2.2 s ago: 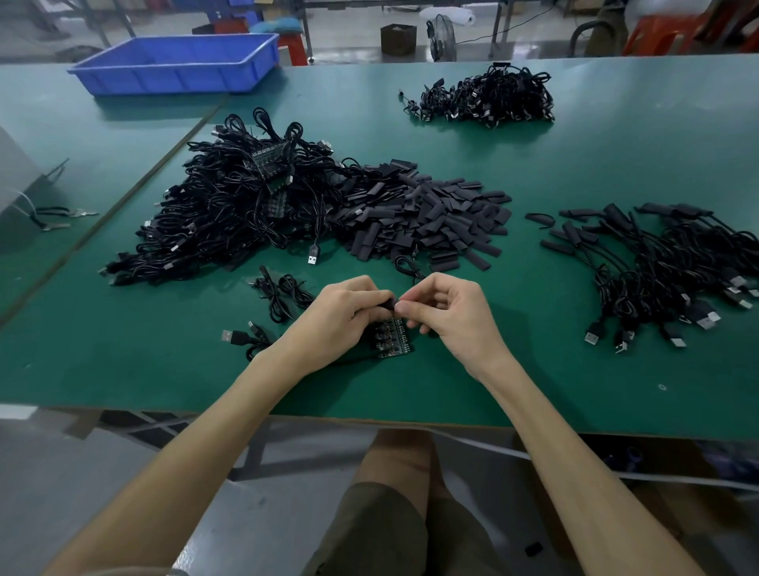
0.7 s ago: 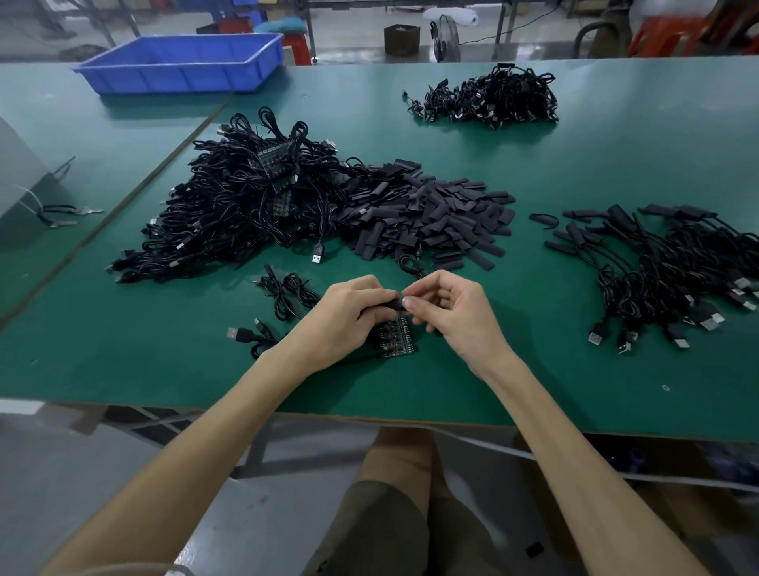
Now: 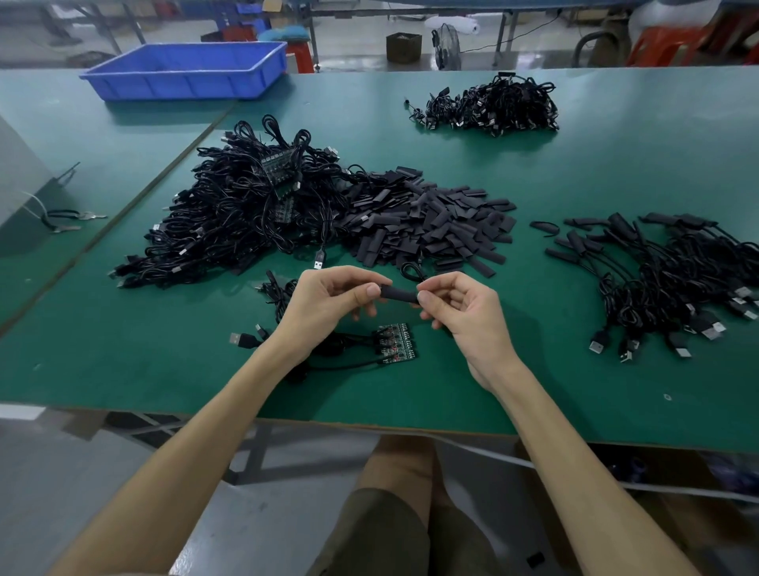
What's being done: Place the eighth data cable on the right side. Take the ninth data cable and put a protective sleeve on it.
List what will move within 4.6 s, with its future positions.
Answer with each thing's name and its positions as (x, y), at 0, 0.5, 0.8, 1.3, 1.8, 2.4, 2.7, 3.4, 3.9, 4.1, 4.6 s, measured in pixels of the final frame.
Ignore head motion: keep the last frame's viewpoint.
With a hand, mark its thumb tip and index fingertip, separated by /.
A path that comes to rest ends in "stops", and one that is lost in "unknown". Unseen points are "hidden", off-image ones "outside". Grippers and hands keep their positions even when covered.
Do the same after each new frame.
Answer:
black USB cable with sleeved end: (406, 296) (404, 302) (397, 309) (392, 295) (421, 289) (446, 203) (503, 263) (547, 320) (581, 319) (600, 323) (612, 323)
left hand: (377, 290)/(384, 284) (379, 295)/(384, 293) (386, 296)/(385, 300) (366, 261)/(373, 262) (414, 285)/(427, 281) (442, 152)/(468, 146) (499, 197)/(505, 168) (524, 246)/(524, 241) (517, 284)/(540, 288) (559, 302)/(563, 290) (583, 311)/(586, 280)
right hand: (418, 298)/(422, 292) (412, 305)/(417, 296) (403, 307)/(407, 292) (414, 290)/(401, 304) (414, 306)/(408, 304) (434, 294)/(425, 294) (428, 312)/(421, 308) (410, 313)/(409, 312) stops

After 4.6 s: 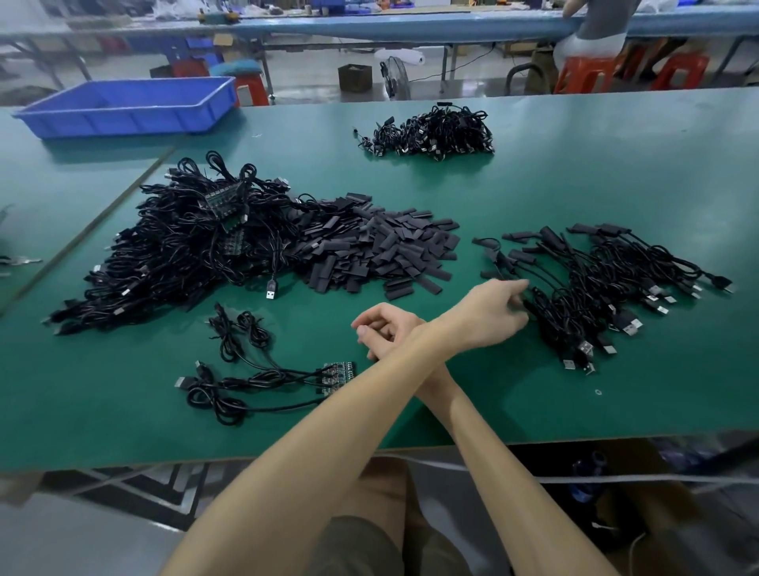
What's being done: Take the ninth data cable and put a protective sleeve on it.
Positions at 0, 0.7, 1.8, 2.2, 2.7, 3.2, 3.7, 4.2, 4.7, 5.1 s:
black USB cable with green circuit board: hidden hidden (318, 327) (328, 326) (329, 326) (316, 323) (313, 283) (379, 305) (421, 323) (406, 337)
circuit board panel with black cables: (327, 378) (328, 391) (345, 344) (350, 346) (353, 344) (349, 348) (333, 354) (336, 361) (320, 355) (272, 379)
left hand: (519, 315)/(520, 285) (338, 385)/(331, 361) (346, 320)/(349, 317) (348, 321)/(353, 318) (346, 323)/(352, 319) (341, 315)/(347, 317) (330, 247)/(349, 246) (365, 264)/(372, 255) (354, 371)/(344, 336) (330, 288)/(317, 290)
right hand: (361, 329)/(356, 329) (366, 320)/(361, 321) (355, 326)/(359, 334) (361, 327)/(369, 337) (363, 328)/(370, 336) (358, 330)/(368, 340) (337, 337)/(343, 337) (358, 310)/(355, 308) (423, 278)/(402, 285) (399, 288)/(379, 292)

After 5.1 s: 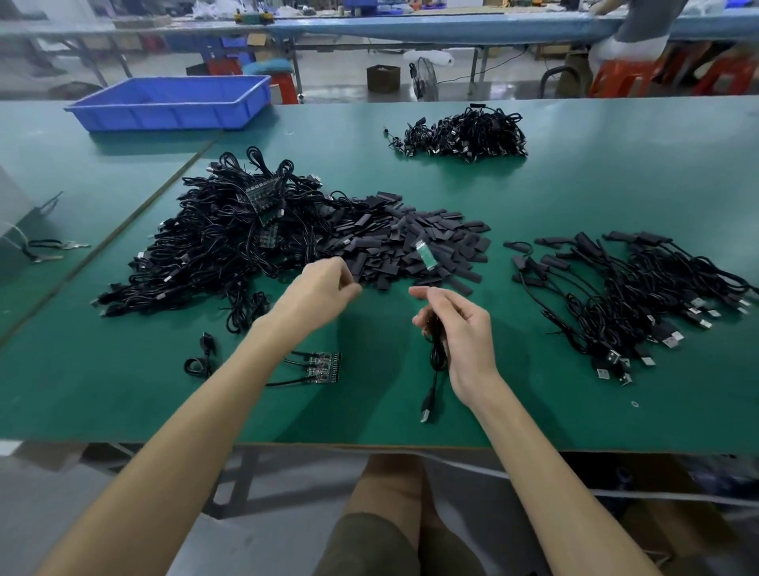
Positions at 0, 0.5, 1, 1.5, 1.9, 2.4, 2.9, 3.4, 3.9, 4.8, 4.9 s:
black USB cable with green circuit board: (436, 338) (431, 342) (432, 348) (439, 362) (438, 364) (437, 362) (438, 376) stops
flat black protective sleeve: hidden hidden (366, 290) (400, 306) (398, 315) (369, 284) (369, 287) (374, 289) (371, 287) (373, 288) (379, 293)
left hand: (361, 287)/(348, 288) (356, 285)/(339, 294) (369, 300)/(372, 303) (398, 307)/(407, 309) (396, 320)/(406, 323) (373, 285)/(384, 278) (371, 288)/(382, 284) (377, 293)/(388, 287) (374, 292)/(384, 286) (377, 293)/(388, 288) (384, 298)/(393, 294)
right hand: (432, 290)/(412, 293) (424, 298)/(410, 293) (423, 302)/(412, 289) (416, 297)/(411, 306) (404, 302)/(401, 310) (420, 290)/(410, 325) (405, 300)/(405, 339) stops

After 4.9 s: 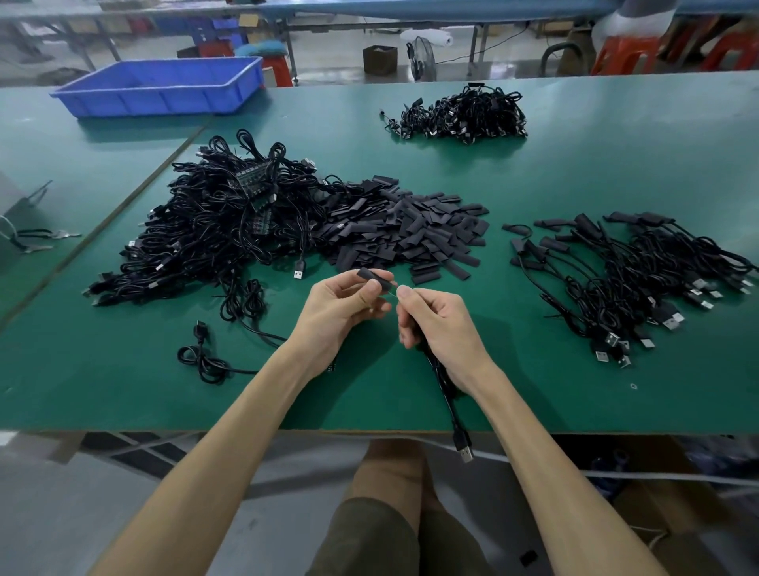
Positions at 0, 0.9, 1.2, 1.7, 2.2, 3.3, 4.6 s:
left hand: (378, 285)/(388, 280) (385, 289)/(395, 296) (384, 284)/(395, 293) (385, 285)/(398, 294) (377, 287)/(385, 281) (380, 292)/(386, 286) (381, 293)/(386, 288)
right hand: (403, 285)/(402, 323) (393, 285)/(384, 323) (398, 294)/(387, 318) (395, 297)/(385, 320) (396, 296)/(380, 313) (395, 300)/(385, 322) (395, 302)/(384, 317)

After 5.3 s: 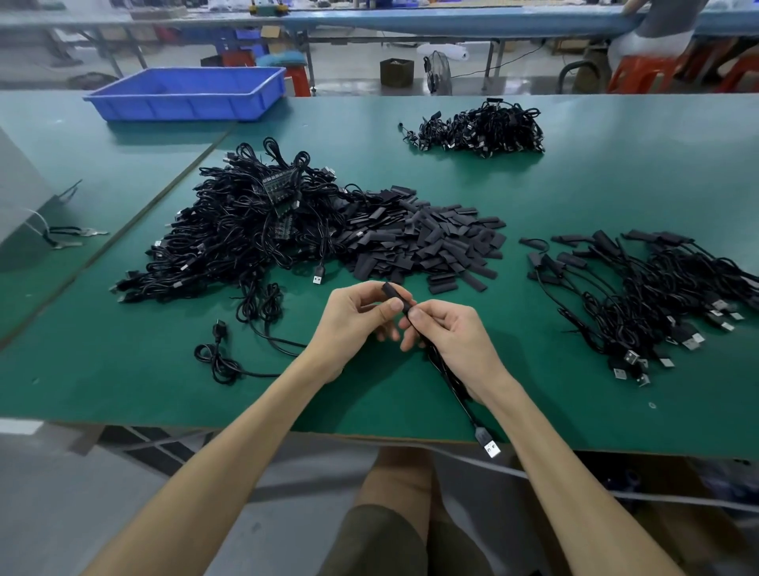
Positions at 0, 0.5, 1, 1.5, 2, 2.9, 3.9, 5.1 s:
left hand: (400, 303)/(406, 299) (399, 310)/(408, 299) (397, 311)/(406, 302) (397, 314)/(406, 303) (398, 309)/(406, 300) (398, 315)/(404, 301) (399, 313)/(406, 301) (399, 319)/(403, 303)

